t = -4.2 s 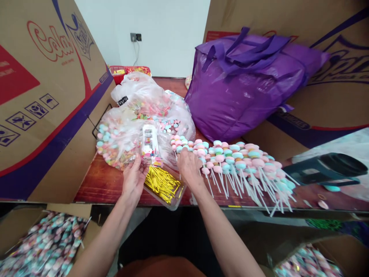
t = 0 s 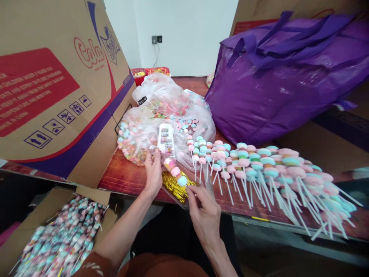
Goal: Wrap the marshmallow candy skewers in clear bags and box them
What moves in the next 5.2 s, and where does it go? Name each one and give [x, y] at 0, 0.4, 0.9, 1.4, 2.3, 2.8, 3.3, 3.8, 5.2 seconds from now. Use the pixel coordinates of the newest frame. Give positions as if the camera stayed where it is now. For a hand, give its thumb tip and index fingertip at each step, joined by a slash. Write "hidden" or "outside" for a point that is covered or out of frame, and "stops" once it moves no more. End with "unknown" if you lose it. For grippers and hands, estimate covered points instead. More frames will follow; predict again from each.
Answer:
pink and blue marshmallow skewer: [176, 172] [171, 169] [171, 172] [172, 172] [177, 170] [152, 161] [120, 166] [124, 167] [162, 142]
clear printed candy bag: [163, 158] [163, 158] [166, 159] [167, 159] [168, 159] [145, 153] [116, 156] [117, 156] [157, 131]
clear printed candy bag: hidden hidden hidden hidden [135, 181] [135, 181] [141, 165] [157, 141] hidden
right hand: [191, 191]/[187, 189] [186, 187]/[179, 187] [179, 185]/[178, 193] [179, 187]/[177, 196] [188, 185]/[182, 186] [177, 176]/[173, 174] [143, 168]/[143, 169] [158, 142]/[159, 144] [167, 137]/[169, 139]

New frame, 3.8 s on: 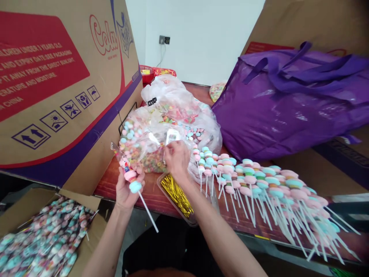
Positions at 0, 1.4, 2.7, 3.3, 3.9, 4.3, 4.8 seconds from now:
pink and blue marshmallow skewer: [131, 176] [174, 151] [176, 141] [174, 140] [195, 162] [197, 167] [196, 175]
clear printed candy bag: [123, 162] [169, 138] [172, 132] [169, 129] [189, 151] [189, 155] [190, 164]
stack of clear candy bags: [172, 138] [174, 139] [191, 140] [190, 145] stops
left hand: [123, 168]/[133, 168] [177, 142]/[175, 143] [178, 131]/[177, 135] [175, 129]/[173, 132] [198, 154]/[196, 157] [186, 143]/[191, 151] [192, 148]/[193, 158]
right hand: [167, 148]/[166, 150] [175, 143]/[176, 146] [191, 143]/[190, 141] [186, 163]/[179, 159] [208, 183]/[199, 178] [209, 189]/[200, 185] [209, 191]/[202, 195]

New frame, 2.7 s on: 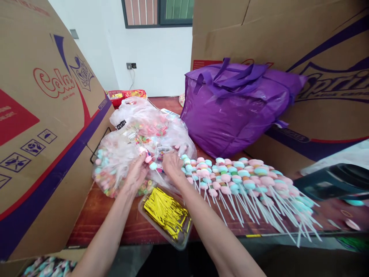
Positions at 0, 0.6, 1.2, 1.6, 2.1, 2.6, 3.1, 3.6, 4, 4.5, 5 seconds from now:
pink and blue marshmallow skewer: [149, 160] [141, 162] [165, 179] [168, 184] [169, 192] [165, 195] [164, 199] [169, 196] stops
clear printed candy bag: [142, 152] [133, 154] [156, 170] [159, 173] [162, 182] [158, 182] [158, 185] [160, 183] [160, 184] [164, 185] [163, 185]
left hand: [147, 151]/[149, 154] [137, 153]/[139, 155] [165, 171]/[166, 174] [153, 162]/[160, 168] [160, 166]/[165, 175] [167, 173]/[166, 182] [150, 170]/[160, 178] [167, 174]/[171, 183] [169, 177]/[170, 183] [181, 193]/[181, 194] [163, 174]/[165, 179]
right hand: [168, 156]/[168, 154] [158, 182]/[152, 179] [181, 198]/[173, 194] [183, 204]/[176, 201] [182, 207]/[179, 213] [180, 214]/[172, 209] [175, 218]/[170, 222] [180, 214]/[175, 215] [183, 215]/[175, 208] [181, 214]/[175, 212] [186, 215]/[179, 212]

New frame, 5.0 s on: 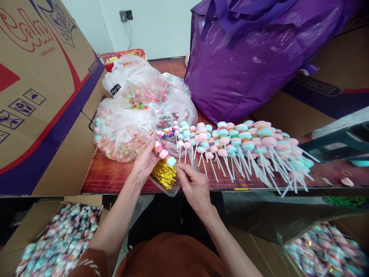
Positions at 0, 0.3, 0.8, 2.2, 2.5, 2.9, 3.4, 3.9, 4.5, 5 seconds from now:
pink and blue marshmallow skewer: [164, 155] [165, 153] [167, 151] [159, 154] [159, 153] [159, 152] [156, 154] [157, 153] [156, 150] [151, 148]
clear printed candy bag: [158, 146] [159, 145] [164, 142] [155, 148] [154, 148] [155, 147] [152, 149] [153, 148] [153, 147] [149, 146]
left hand: [158, 136]/[160, 140] [162, 140]/[163, 145] [173, 151]/[175, 154] [155, 143]/[155, 144] [154, 143]/[156, 143] [156, 145]/[157, 144] [159, 146]/[157, 145] [161, 146]/[159, 147] [163, 149]/[160, 151] [158, 146]/[159, 149]
right hand: [179, 169]/[172, 167] [177, 169]/[170, 165] [176, 166]/[169, 164] [168, 167]/[164, 170] [167, 164]/[164, 167] [169, 165]/[162, 164] [169, 170]/[159, 159] [166, 167]/[163, 155] [170, 169]/[160, 158] [168, 170]/[160, 159]

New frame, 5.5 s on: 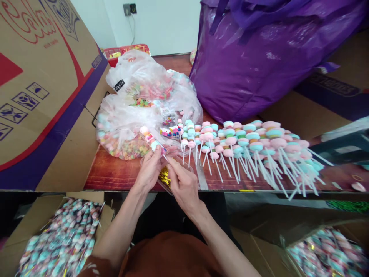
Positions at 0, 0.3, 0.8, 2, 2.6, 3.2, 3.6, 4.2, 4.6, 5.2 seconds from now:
pink and blue marshmallow skewer: [151, 140] [148, 141] [126, 162] [140, 151] [145, 149] [151, 148] [164, 151] [165, 148] [176, 157] [179, 149]
clear printed candy bag: [151, 140] [148, 141] [125, 161] [140, 149] [145, 147] [152, 146] [164, 150] [166, 147] [177, 155] [180, 147]
gold twist tie: hidden hidden hidden hidden [163, 167] [156, 164] [159, 165] [159, 161] [174, 173] [180, 165]
left hand: [164, 144]/[169, 147] [170, 153]/[176, 156] unknown
right hand: [171, 165]/[163, 157] [172, 164]/[169, 175] [148, 178]/[146, 194] [165, 167]/[162, 168] [165, 167]/[162, 170] [162, 167]/[158, 167] [165, 169]/[163, 178] [164, 165]/[163, 169] [173, 171]/[177, 174] [188, 168]/[181, 168]

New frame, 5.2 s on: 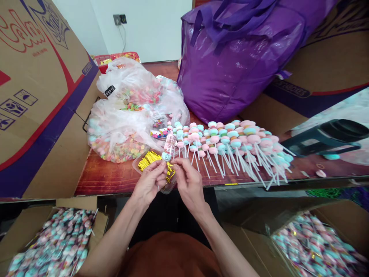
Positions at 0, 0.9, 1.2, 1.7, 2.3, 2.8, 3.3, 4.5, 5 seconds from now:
pink and blue marshmallow skewer: [168, 148] [228, 222] [279, 219] hidden hidden hidden hidden hidden hidden
clear printed candy bag: [168, 147] [227, 223] [278, 216] hidden hidden hidden hidden hidden hidden
gold twist tie: [169, 163] [247, 193] [291, 256] hidden hidden hidden hidden hidden hidden
clear printed candy bag: hidden hidden hidden hidden [160, 126] [185, 147] [181, 166] [155, 148] [158, 149]
blue and white marshmallow skewer: hidden hidden hidden hidden hidden hidden hidden [186, 143] [188, 167]
left hand: [170, 163]/[166, 166] [222, 177]/[227, 194] [298, 248]/[290, 251] [198, 175]/[198, 176] [163, 125]/[161, 126] [188, 149]/[180, 147] [180, 159]/[175, 159] [145, 143]/[145, 146] [153, 144]/[152, 149]
right hand: [177, 165]/[170, 167] [250, 197]/[240, 202] [293, 262]/[283, 251] [323, 248]/[306, 246] [200, 194]/[194, 192] [185, 154]/[185, 153] [193, 167]/[192, 173] [199, 159]/[195, 159] [209, 186]/[203, 186]

